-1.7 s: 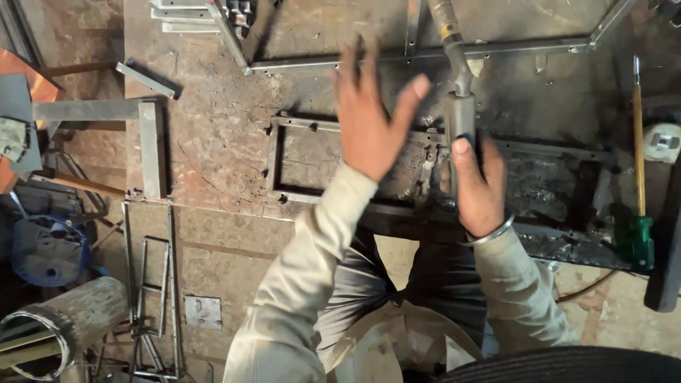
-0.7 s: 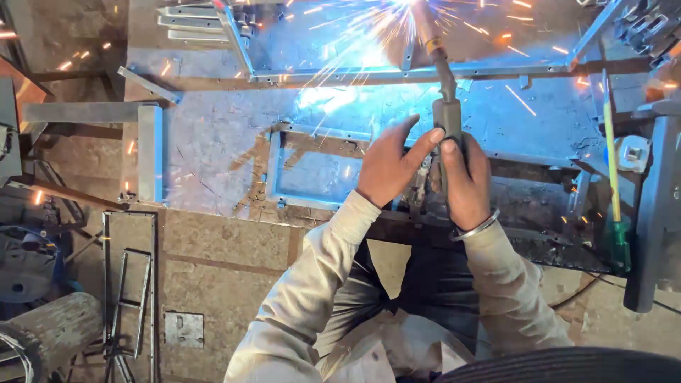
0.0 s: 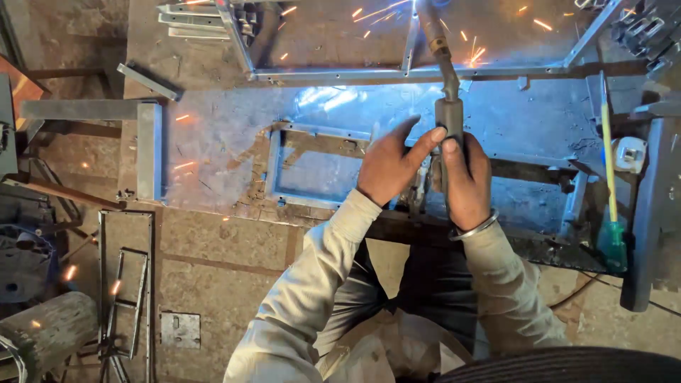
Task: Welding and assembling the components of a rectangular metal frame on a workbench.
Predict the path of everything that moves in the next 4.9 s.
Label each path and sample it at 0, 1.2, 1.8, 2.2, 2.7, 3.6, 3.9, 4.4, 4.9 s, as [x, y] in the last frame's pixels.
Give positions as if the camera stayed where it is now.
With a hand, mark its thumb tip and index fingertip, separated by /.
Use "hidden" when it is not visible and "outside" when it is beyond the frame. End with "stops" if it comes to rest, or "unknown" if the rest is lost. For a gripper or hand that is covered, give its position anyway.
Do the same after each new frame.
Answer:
welding torch: [450, 94] [452, 95] [435, 106] [432, 106] [436, 106] stops
left hand: [439, 136]/[414, 117] [439, 141]/[412, 115] [430, 145]/[409, 127] stops

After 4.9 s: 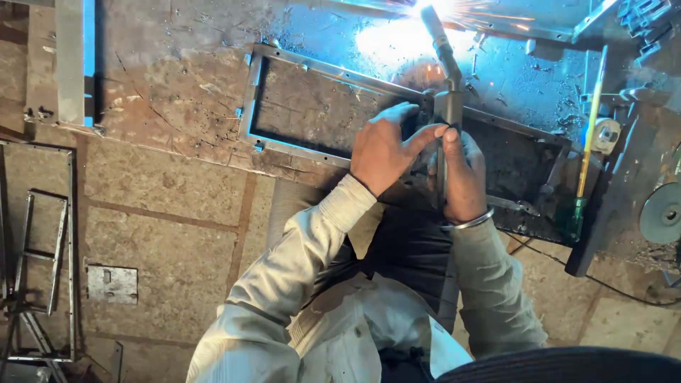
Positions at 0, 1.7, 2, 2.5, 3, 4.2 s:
welding torch: [451, 88] hidden hidden [508, 222] [515, 223] [506, 225]
rectangular metal frame with crossbar: [449, 13] [449, 13] [449, 13] [449, 13] [449, 13] outside
left hand: [441, 129]/[412, 108] [449, 121]/[430, 85] [374, 121]/[359, 107] [354, 100]/[348, 82] [367, 99]/[357, 80] [353, 35]/[329, 5]
right hand: [453, 133]/[434, 137] [613, 189]/[590, 166] [533, 249]/[515, 244] [489, 224]/[483, 226] [489, 226]/[491, 232] [480, 229]/[477, 235]

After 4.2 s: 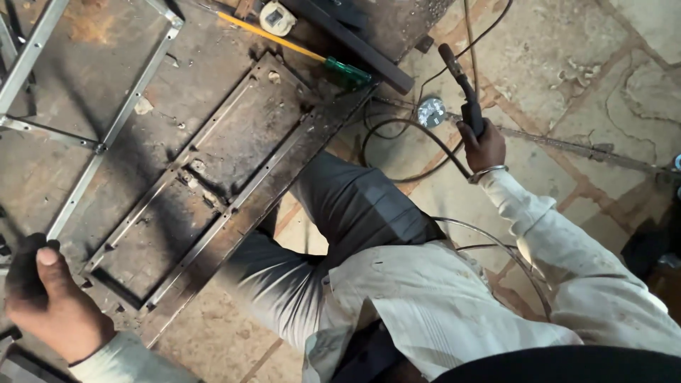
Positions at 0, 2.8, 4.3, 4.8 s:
welding torch: [468, 98] [444, 163] stops
right hand: [459, 124]/[471, 127] [385, 174]/[383, 165] outside outside

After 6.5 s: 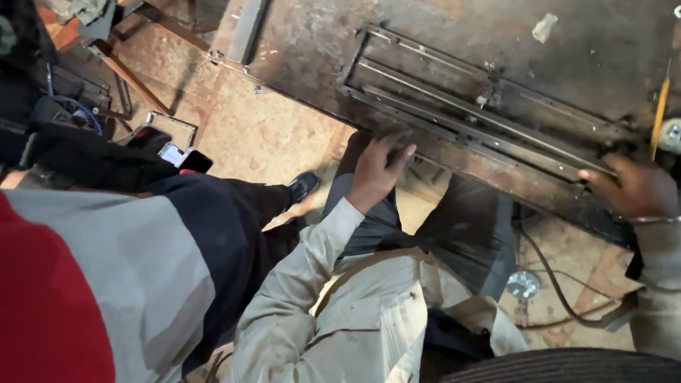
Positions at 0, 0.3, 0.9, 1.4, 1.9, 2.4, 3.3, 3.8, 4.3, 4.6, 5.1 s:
long drilled metal tube: [484, 136] [476, 131] [465, 158] [491, 135] [458, 156] [428, 143] [486, 118] [483, 118] [457, 128] [470, 141] [447, 122]
long drilled metal tube: [484, 115] [471, 109] [470, 143] [470, 143] [470, 143] [470, 143] [470, 143] [470, 143] [533, 99] [525, 123] [614, 125]
left hand: [412, 149]/[407, 132] [416, 146]/[412, 129] [338, 129]/[340, 125] [441, 165]/[442, 143] [338, 132]/[343, 119] [312, 123]/[306, 115] [334, 82]/[333, 87] [330, 84]/[330, 90] [338, 89]/[334, 90] [343, 89]/[338, 90] [390, 115]/[373, 101]
right hand: [585, 177]/[604, 178] [579, 171]/[603, 169] [574, 220]/[591, 223] [572, 219]/[589, 223] [580, 227]/[593, 223] [541, 191]/[563, 187] [651, 173]/[663, 163] [643, 159]/[646, 162] [558, 133]/[572, 127] [578, 159]/[585, 159] [616, 127]/[606, 132]

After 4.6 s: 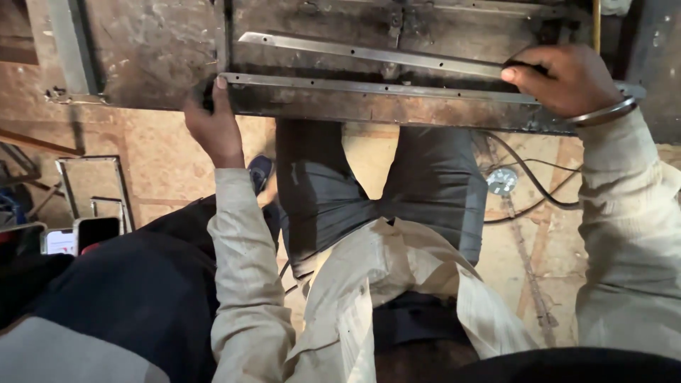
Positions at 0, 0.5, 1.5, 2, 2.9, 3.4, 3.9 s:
long drilled metal tube: [388, 89] [349, 89] stops
long drilled metal tube: [436, 62] [530, 46] outside outside outside outside outside
left hand: [219, 79]/[216, 80] [281, 104]/[255, 92] unknown
right hand: [506, 75]/[514, 70] [537, 32]/[529, 37] outside outside [550, 25]/[568, 13] [435, 58]/[461, 32] [440, 61]/[458, 38]

